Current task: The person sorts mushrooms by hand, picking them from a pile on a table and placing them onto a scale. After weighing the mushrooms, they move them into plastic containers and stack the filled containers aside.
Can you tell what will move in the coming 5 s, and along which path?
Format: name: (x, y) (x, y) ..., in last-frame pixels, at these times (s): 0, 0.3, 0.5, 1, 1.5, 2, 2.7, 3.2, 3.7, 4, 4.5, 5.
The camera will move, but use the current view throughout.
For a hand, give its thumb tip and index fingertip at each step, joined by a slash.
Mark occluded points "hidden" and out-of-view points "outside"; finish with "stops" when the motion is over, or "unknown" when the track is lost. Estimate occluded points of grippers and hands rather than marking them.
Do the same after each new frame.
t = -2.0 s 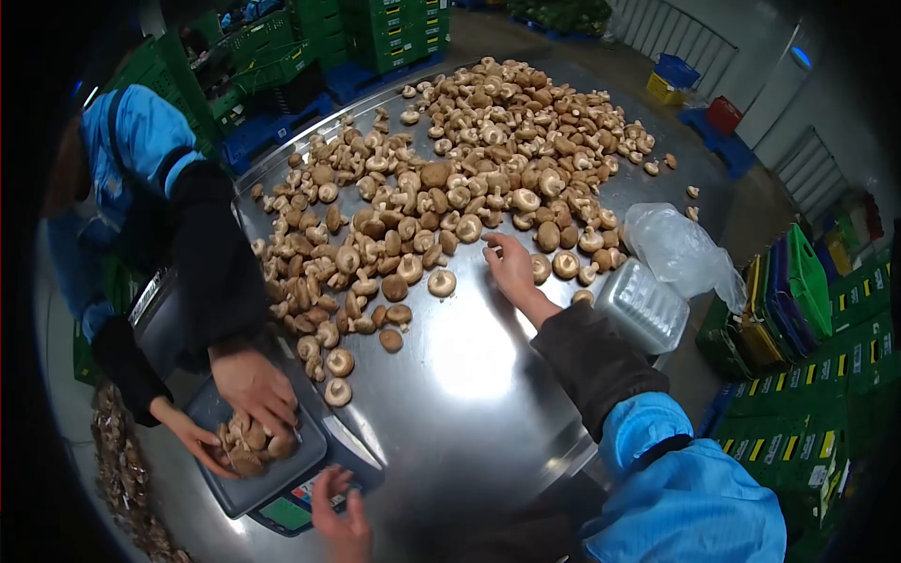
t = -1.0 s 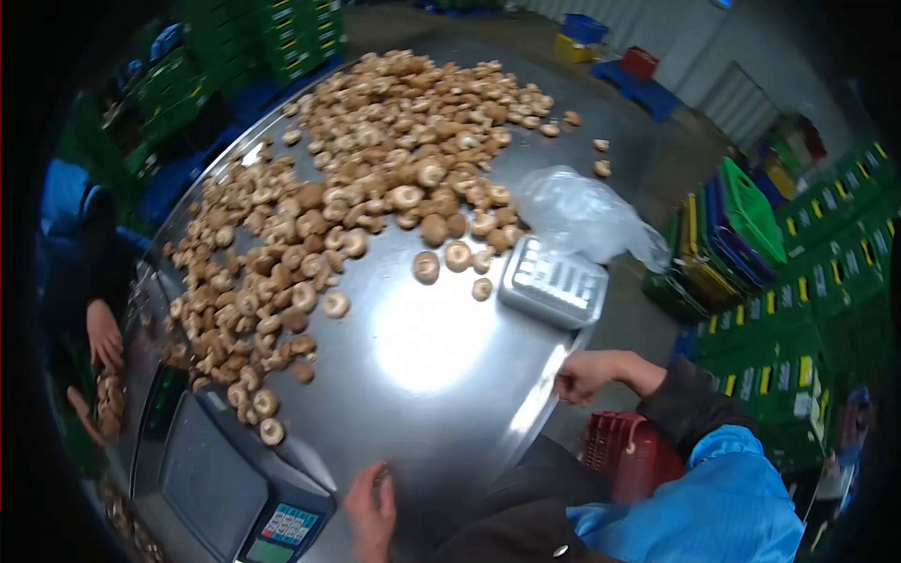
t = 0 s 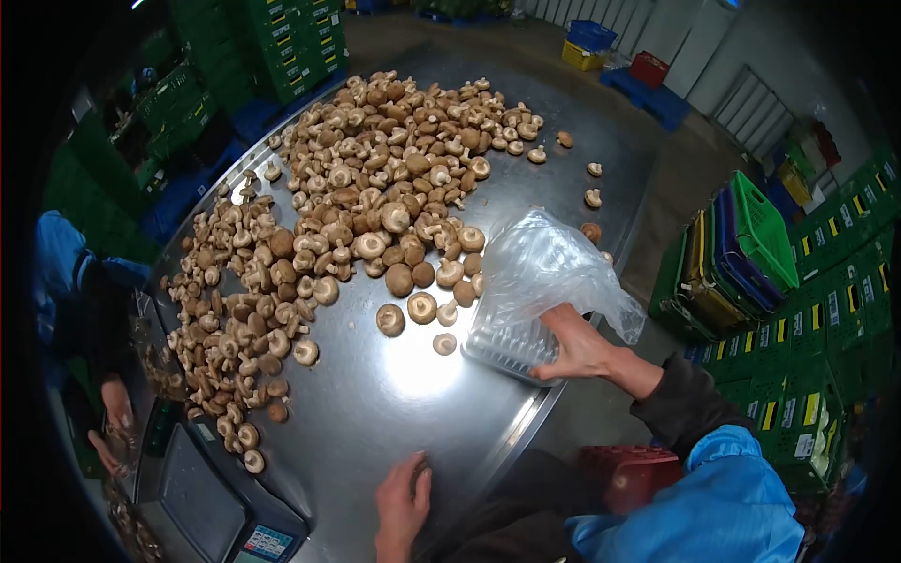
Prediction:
clear plastic tray: (510, 338) (470, 451) (451, 436) (431, 174) (537, 106) (462, 121) (315, 314) (410, 56) (364, 125) (336, 176) (271, 255) (489, 347)
heap of brown mushrooms: (387, 162) (387, 162) (387, 162) (387, 162) (387, 162) (430, 177) (371, 403) (370, 124) (379, 144) (374, 234) (353, 338) (332, 338)
left hand: (425, 474)/(419, 457) (434, 454)/(408, 417) (381, 425)/(375, 418) (381, 161)/(381, 152) (452, 118)/(435, 102) (439, 141)/(426, 133) (315, 385)/(295, 370) (269, 146)/(254, 142) (317, 133)/(320, 138) (301, 201)/(302, 195) (273, 317)/(252, 288) (328, 500)/(303, 476)
right hand: (538, 373)/(534, 310) (528, 487)/(482, 419) (527, 465)/(460, 414) (494, 160)/(469, 140) (552, 103)/(544, 91) (489, 122)/(470, 113) (367, 297)/(335, 285) (425, 56)/(416, 44) (386, 100)/(376, 99) (371, 191)/(358, 192) (327, 248)/(318, 237) (541, 363)/(501, 345)

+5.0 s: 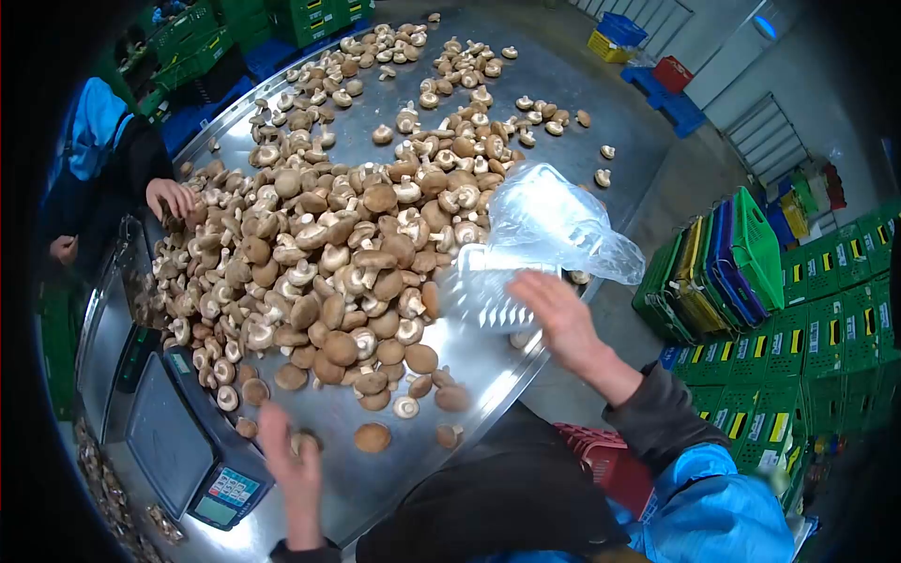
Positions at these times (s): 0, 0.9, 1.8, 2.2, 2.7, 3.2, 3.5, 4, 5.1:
clear plastic tray: (490, 297) (496, 271) (443, 397) (371, 495) (356, 469) (353, 484) (379, 474) (426, 469) (337, 387)
small brown mushroom: hidden hidden hidden hidden (245, 234) (438, 373) (581, 437) hidden hidden
left hand: (305, 442)/(282, 413) (483, 415)/(482, 400) (404, 452)/(386, 422) (339, 499)/(329, 496) (326, 478)/(315, 477) (324, 494)/(320, 494) (342, 483)/(341, 483) (387, 477)/(384, 477) (310, 395)/(311, 385)
right hand: (543, 318)/(508, 293) (520, 311)/(522, 259) (500, 384)/(489, 320) (372, 419)/(363, 398) (259, 261)/(239, 235) (435, 391)/(426, 358) (575, 446)/(579, 423) (522, 469)/(524, 444) (377, 373)/(371, 373)

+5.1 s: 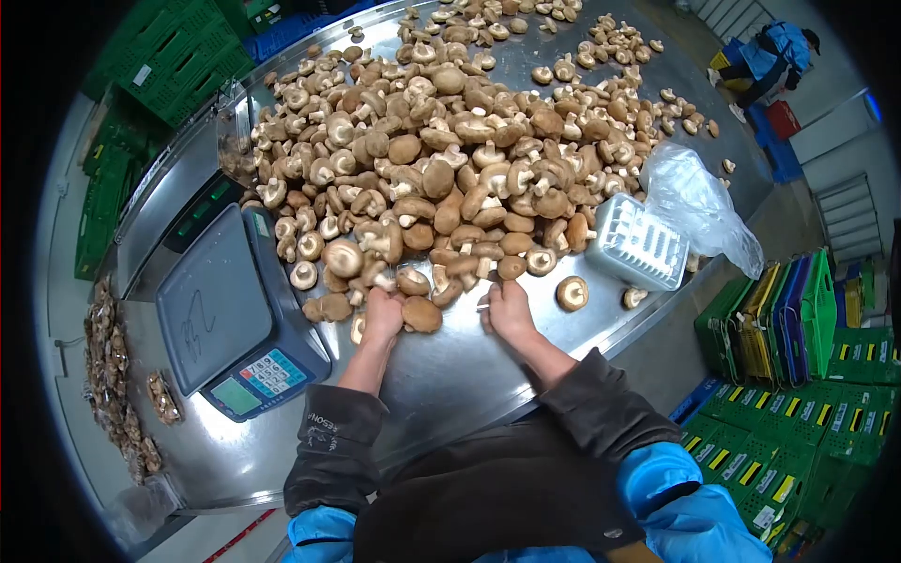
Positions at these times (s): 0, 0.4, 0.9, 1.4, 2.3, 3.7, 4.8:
clear plastic tray: (442, 293) (447, 304) (314, 326) (225, 306) (221, 318) (229, 310) (205, 321)
left hand: (408, 294)/(411, 284) (407, 325)/(408, 303) (234, 324)/(256, 321) (171, 301)/(189, 316) (205, 365)/(186, 344) (210, 323)/(193, 297) (168, 333)/(179, 301)
right hand: (493, 289)/(485, 289) (501, 313)/(495, 303) (366, 344)/(363, 315) (247, 331)/(253, 300) (199, 271)/(207, 257) (230, 299)/(228, 269) (195, 334)/(169, 303)

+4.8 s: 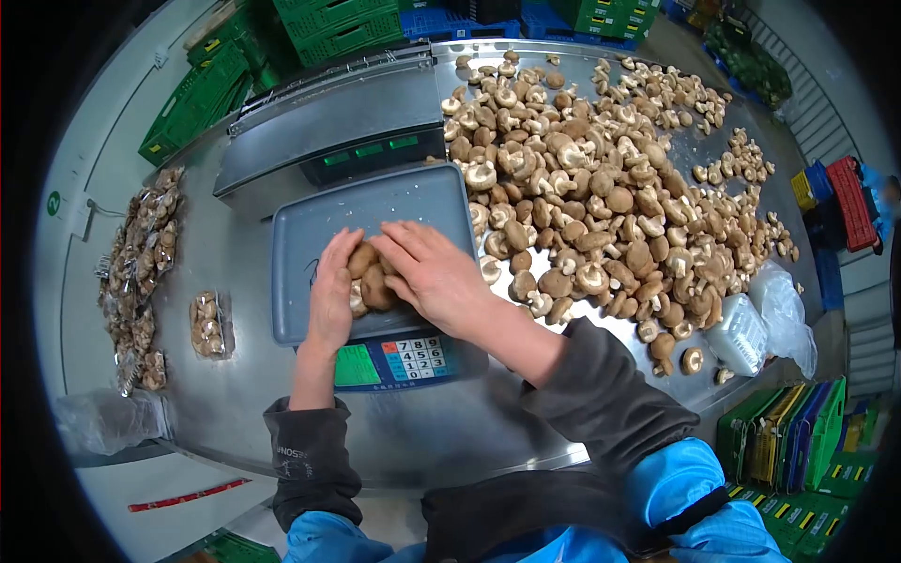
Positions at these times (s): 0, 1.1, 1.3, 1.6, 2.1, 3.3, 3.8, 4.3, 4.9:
left hand: (344, 267)/(358, 235) (329, 240)/(350, 217) (349, 245)/(365, 207) (380, 253)/(375, 226) (383, 420)/(379, 402) (619, 410)/(629, 385) (624, 416)/(633, 387) (596, 437)/(596, 404) (604, 381)/(602, 339)
right hand: (390, 285)/(379, 232) (390, 273)/(393, 227) (390, 273)/(390, 227) (387, 278)/(390, 227) (627, 366)/(626, 381) (732, 378)/(736, 370) (711, 373)/(717, 347) (738, 362)/(757, 318) (739, 357)/(759, 322)

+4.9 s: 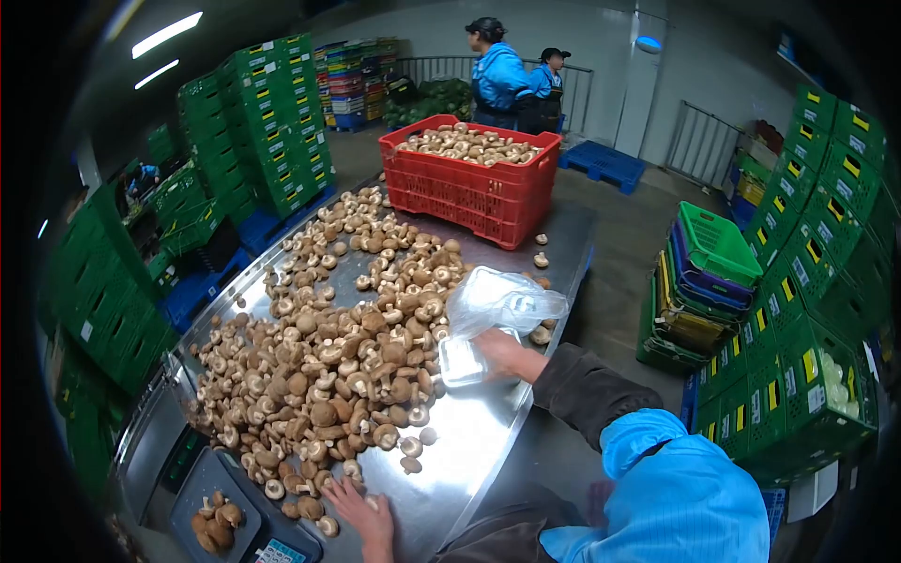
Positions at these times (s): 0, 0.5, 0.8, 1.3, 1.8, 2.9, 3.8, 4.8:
clear plastic tray: (476, 356) (478, 356) (480, 355) (435, 489) (453, 483) (391, 453) (321, 533) (262, 543)
left hand: (382, 501)/(344, 482) (378, 523)/(346, 500) (372, 522)/(349, 501) (387, 507)/(392, 507) (434, 506)/(437, 501) (383, 492)/(374, 480) outside/(287, 558) outside
right hand: (485, 377)/(470, 338) (483, 378)/(477, 342) (486, 363)/(476, 344) (453, 471)/(442, 461) (478, 453)/(468, 444) (425, 429)/(413, 421) (345, 506)/(333, 498) (281, 523)/(265, 505)

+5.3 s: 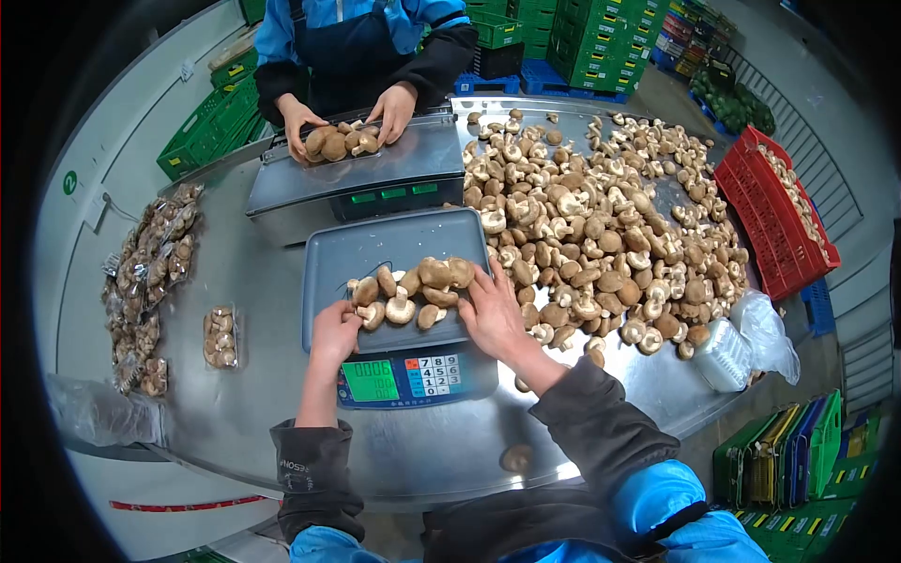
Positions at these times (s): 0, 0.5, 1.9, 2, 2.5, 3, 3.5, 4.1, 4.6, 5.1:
clear plastic tray: (726, 353) (726, 353) (726, 353) (726, 353) (726, 353) (726, 353) (723, 352) (723, 349) (735, 359) (576, 453)
left hand: (355, 320)/(358, 310) (449, 285)/(443, 248) (385, 306)/(372, 265) (395, 308)/(384, 269) (479, 458)/(480, 420) (563, 431)/(570, 401) (600, 369)/(601, 335) (576, 414)/(577, 383) (610, 424)/(618, 396) (547, 466)/(549, 469)
right hand: (466, 302)/(470, 274) (480, 294)/(481, 259) (412, 317)/(416, 261) (407, 318)/(405, 269) (527, 395)/(522, 376) (719, 371)/(744, 343) (719, 376)/(740, 339) (719, 372)/(738, 335) (727, 374)/(741, 349) (620, 448)/(611, 437)

